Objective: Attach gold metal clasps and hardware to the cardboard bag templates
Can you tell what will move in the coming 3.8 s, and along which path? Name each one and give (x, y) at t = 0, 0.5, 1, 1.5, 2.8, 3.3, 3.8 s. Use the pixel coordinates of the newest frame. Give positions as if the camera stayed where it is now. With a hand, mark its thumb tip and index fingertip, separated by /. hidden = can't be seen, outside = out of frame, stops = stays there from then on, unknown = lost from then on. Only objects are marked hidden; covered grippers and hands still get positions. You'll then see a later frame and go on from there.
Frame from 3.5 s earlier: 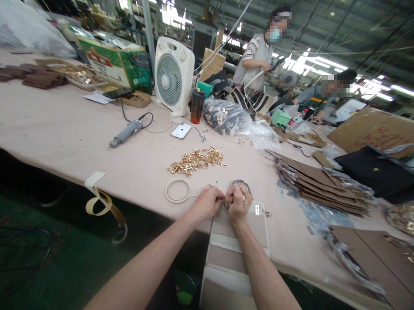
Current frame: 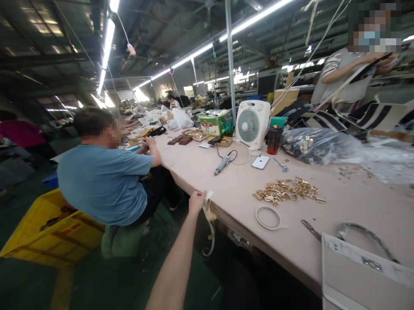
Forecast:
long tape strip with yellowish backing: (210, 215) (207, 225) (247, 209) (271, 240) (257, 254) (245, 257) (248, 257)
left hand: (205, 192)/(203, 196) (211, 193)/(211, 195) (235, 196)/(239, 200) (267, 226)/(274, 233) (247, 229)/(255, 227) (239, 231)/(248, 238) (250, 239)/(260, 243)

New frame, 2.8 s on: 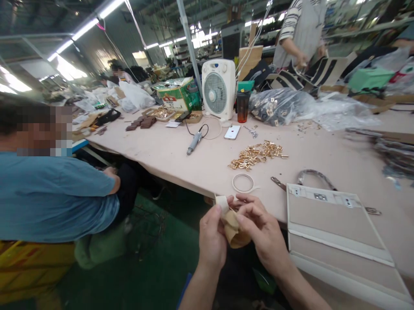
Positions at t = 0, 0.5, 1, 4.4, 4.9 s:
long tape strip with yellowish backing: (233, 226) (223, 231) (225, 232) (126, 254) (152, 257)
left hand: (221, 205)/(229, 199) (214, 208)/(225, 211) (225, 213)/(236, 213) outside unknown
right hand: (238, 215)/(238, 223) (244, 206)/(249, 189) (227, 206)/(224, 209) (201, 305)/(199, 306) outside

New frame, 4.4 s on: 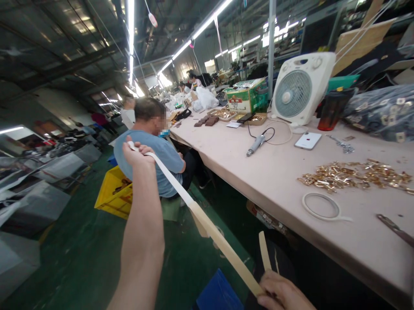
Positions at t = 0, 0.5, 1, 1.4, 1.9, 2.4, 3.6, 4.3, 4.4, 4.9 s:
long tape strip with yellowish backing: (204, 220) (225, 232) (252, 248) (272, 293) (328, 294) (399, 296) outside (393, 274) (398, 275) (410, 286)
right hand: (256, 301)/(252, 301) outside/(241, 299) outside/(310, 299) outside/(412, 284) (412, 292)/(399, 290) outside outside outside outside outside

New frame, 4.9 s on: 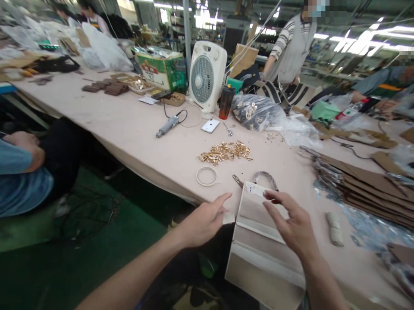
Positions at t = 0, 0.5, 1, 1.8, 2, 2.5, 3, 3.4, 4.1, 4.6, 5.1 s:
long tape strip with yellowish backing: (228, 219) hidden hidden hidden hidden (225, 235) (224, 230) (224, 222) (225, 218) (224, 218) (220, 223)
left hand: (221, 218)/(232, 195) (220, 222)/(233, 199) (229, 224)/(231, 233) (225, 221)/(225, 228) (232, 230)/(232, 239) (230, 229)/(231, 237) (228, 223)/(230, 231) (226, 217)/(229, 215) (222, 216)/(230, 194) (224, 221)/(231, 214) (224, 216)/(220, 224)
right hand: (266, 205)/(265, 194) (228, 223)/(221, 215) (232, 225)/(227, 227) (284, 199)/(280, 199) (276, 188)/(274, 192) (268, 188)/(267, 191) (266, 188)/(264, 190) (266, 187)/(262, 184) (246, 213)/(242, 206) (230, 222)/(227, 225) (230, 233)/(225, 235)

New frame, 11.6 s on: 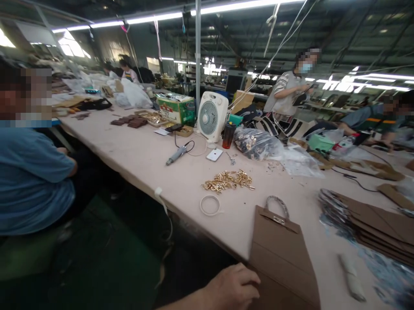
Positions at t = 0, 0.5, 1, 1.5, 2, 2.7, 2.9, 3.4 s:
thin white tape roll: (210, 205) (211, 205) (210, 206) (211, 205) (210, 203) (192, 194) (187, 191) (187, 191)
left hand: (254, 304)/(258, 300) (216, 220)/(222, 210) (218, 215)/(223, 208) (219, 215)/(222, 216) (217, 213)/(220, 216) (198, 188)/(201, 181) (219, 186)/(222, 180) (230, 184)/(234, 182)

